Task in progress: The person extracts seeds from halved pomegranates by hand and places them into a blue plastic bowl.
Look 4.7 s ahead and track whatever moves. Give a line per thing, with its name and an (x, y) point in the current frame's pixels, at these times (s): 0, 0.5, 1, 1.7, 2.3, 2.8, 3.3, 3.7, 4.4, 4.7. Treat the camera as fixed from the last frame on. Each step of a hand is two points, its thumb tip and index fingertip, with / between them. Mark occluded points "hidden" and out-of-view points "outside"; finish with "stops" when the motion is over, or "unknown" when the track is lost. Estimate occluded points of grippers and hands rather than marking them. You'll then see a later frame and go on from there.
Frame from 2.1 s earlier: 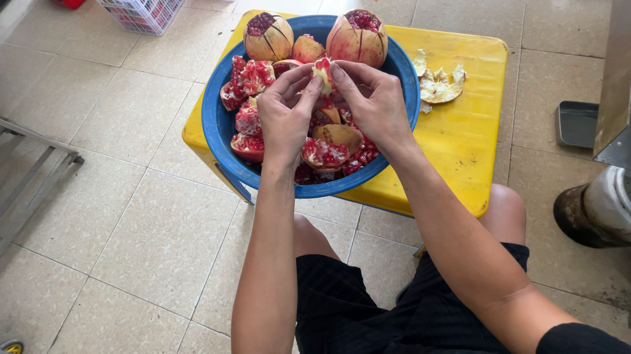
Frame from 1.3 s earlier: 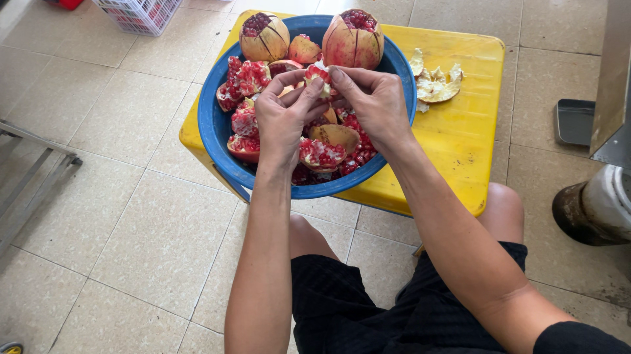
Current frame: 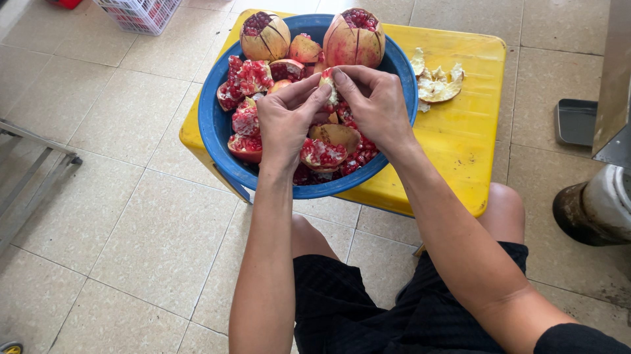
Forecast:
small pomegranate piece with pale pith: (328, 86) (319, 86) (314, 83) (318, 81) (317, 77) (314, 76) (315, 77) (309, 77) (323, 86) (331, 88)
left hand: (327, 89)/(320, 74) (306, 83)/(314, 72) (295, 68)/(301, 61) (321, 78)/(311, 59) (322, 84)/(312, 59) (315, 81)/(305, 57) (315, 82)/(307, 61) (311, 79)/(301, 59) (329, 90)/(323, 68) (327, 88)/(326, 68)
right hand: (335, 76)/(333, 71) (336, 76)/(324, 73) (335, 91)/(328, 78) (338, 72)/(329, 86) (334, 78)/(327, 71) (333, 79)/(329, 61) (328, 90)/(324, 60) (327, 90)/(324, 55) (336, 75)/(332, 72) (345, 67)/(335, 73)

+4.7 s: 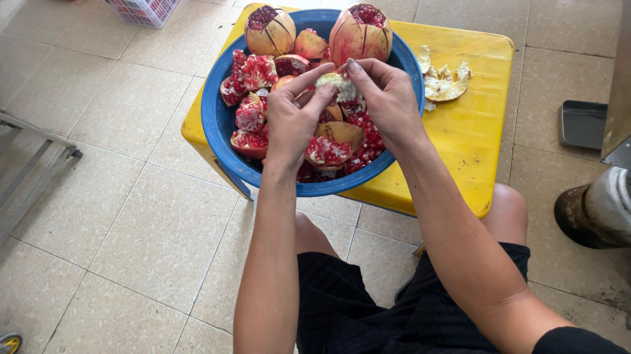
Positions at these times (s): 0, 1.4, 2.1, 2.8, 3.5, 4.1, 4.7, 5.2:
small pomegranate piece with pale pith: (336, 87) (333, 82) (328, 80) (327, 76) (325, 81) (333, 71) (324, 84) (322, 77)
left hand: (332, 87)/(332, 66) (330, 87)/(330, 73) (319, 83)/(322, 71) (333, 84)/(326, 67) (331, 90)/(325, 70) (331, 86)/(325, 57) (335, 84)/(324, 69) (321, 79)/(312, 56)
right hand: (351, 65)/(340, 72) (339, 75)/(334, 66) (340, 74)/(335, 71) (342, 71)/(334, 66) (336, 75)/(335, 67) (341, 82)/(338, 48) (333, 84)/(332, 69) (350, 67)/(346, 48)

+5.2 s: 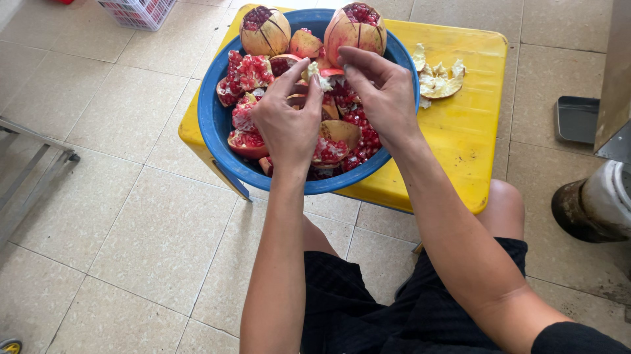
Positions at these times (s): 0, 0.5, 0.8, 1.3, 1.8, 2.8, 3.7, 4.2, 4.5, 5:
small pomegranate piece with pale pith: (317, 77) (431, 66) hidden hidden hidden hidden hidden hidden hidden hidden
large pomegranate chunk with red seeds: (340, 132) (340, 132) (340, 132) (336, 116) (309, 81) (318, 87) (319, 84) (326, 89) (334, 87) (330, 91)
yellowish piece of pomegranate rind: hidden hidden hidden hidden hidden (336, 67) (396, 74) (432, 79) stops
left hand: (315, 78)/(306, 56) (312, 73)/(306, 62) (301, 71)/(297, 60) (298, 66)/(295, 60) (289, 70)/(308, 67) (329, 84)/(318, 67) (320, 76)/(311, 50) (314, 65)/(333, 83) (325, 73)/(325, 69) (322, 69)/(319, 68)
right hand: (345, 66)/(340, 47) (428, 62)/(440, 28) (355, 127)/(348, 110) (334, 141)/(337, 102) (332, 64)/(337, 33) (341, 67)/(344, 68) (405, 52)/(408, 40) (337, 76)/(340, 69) (351, 53)/(344, 75) (350, 63)/(340, 80)

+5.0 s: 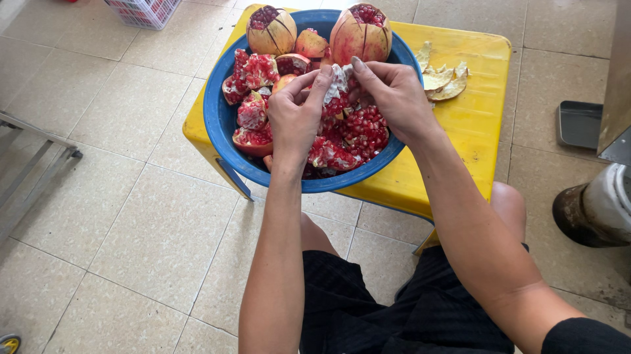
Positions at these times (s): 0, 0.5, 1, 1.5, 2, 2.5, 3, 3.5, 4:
large pomegranate chunk with red seeds: (336, 90) (330, 90) (330, 76) (329, 71) (328, 70) (326, 78) (329, 83) (332, 80) (326, 79)
left hand: (328, 69)/(324, 68) (307, 66)/(324, 91) (325, 75)/(317, 59) (311, 68)/(313, 57) (316, 73)/(310, 60) (308, 73)/(317, 68) (309, 75)/(318, 69) (312, 73)/(318, 61) (307, 71)/(315, 61)
right hand: (356, 64)/(345, 81) (331, 117)/(328, 77) (348, 63)/(347, 77) (354, 64)/(345, 74) (343, 72)/(343, 77) (358, 60)/(343, 69) (351, 69)/(342, 74) (357, 67)/(344, 68) (356, 70)/(347, 71)

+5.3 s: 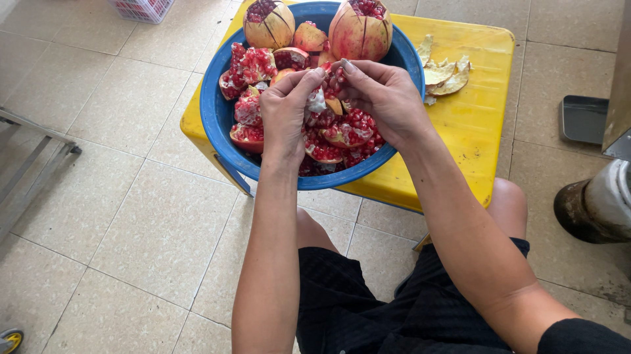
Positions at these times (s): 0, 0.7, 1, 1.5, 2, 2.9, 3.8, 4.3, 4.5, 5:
large pomegranate chunk with red seeds: (317, 93) (320, 97) (319, 101) (315, 106) (332, 92) (336, 94) (324, 84) (331, 81) (330, 85) (329, 88)
left hand: (317, 71)/(321, 70) (319, 75)/(323, 74) (318, 75)/(323, 74) (301, 63)/(330, 76) (330, 92)/(338, 75) (337, 101)/(343, 88) (334, 96)/(328, 67) (342, 93)/(329, 59) (341, 92)/(330, 64) (332, 86)/(324, 61)
right hand: (351, 68)/(339, 67) (342, 73)/(335, 68) (347, 70)/(337, 59) (423, 39)/(422, 41) (415, 55)/(413, 44) (347, 71)/(347, 62) (352, 63)/(347, 54) (349, 68)/(343, 61) (345, 75)/(342, 75) (348, 70)/(344, 76)

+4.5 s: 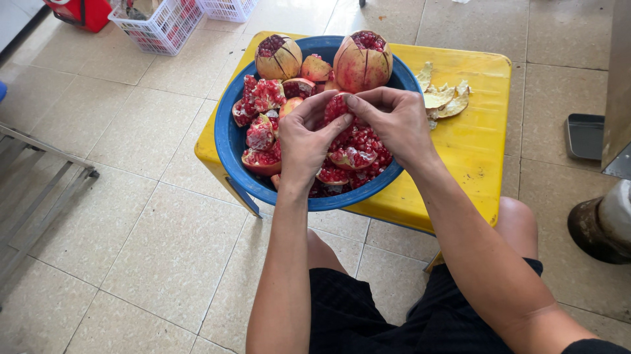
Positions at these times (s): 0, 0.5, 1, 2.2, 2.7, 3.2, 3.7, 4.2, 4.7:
large pomegranate chunk with red seeds: (338, 110) (338, 113) (340, 118) (326, 122) (327, 123) (329, 103) (328, 103) (328, 106) (336, 109)
left hand: (349, 117)/(338, 90) (341, 112)/(333, 88) (324, 107)/(336, 87) (308, 93)/(325, 101) (313, 85)/(306, 78) (326, 103)/(318, 79) (322, 101)/(315, 84) (331, 103)/(313, 78) (338, 111)/(326, 89)
right hand: (353, 101)/(350, 101) (355, 97)/(352, 102) (361, 93)/(358, 98) (448, 95)/(455, 89) (334, 113)/(329, 108) (353, 90)/(348, 97) (349, 90)/(341, 103) (354, 89)/(345, 107) (352, 89)/(349, 104)

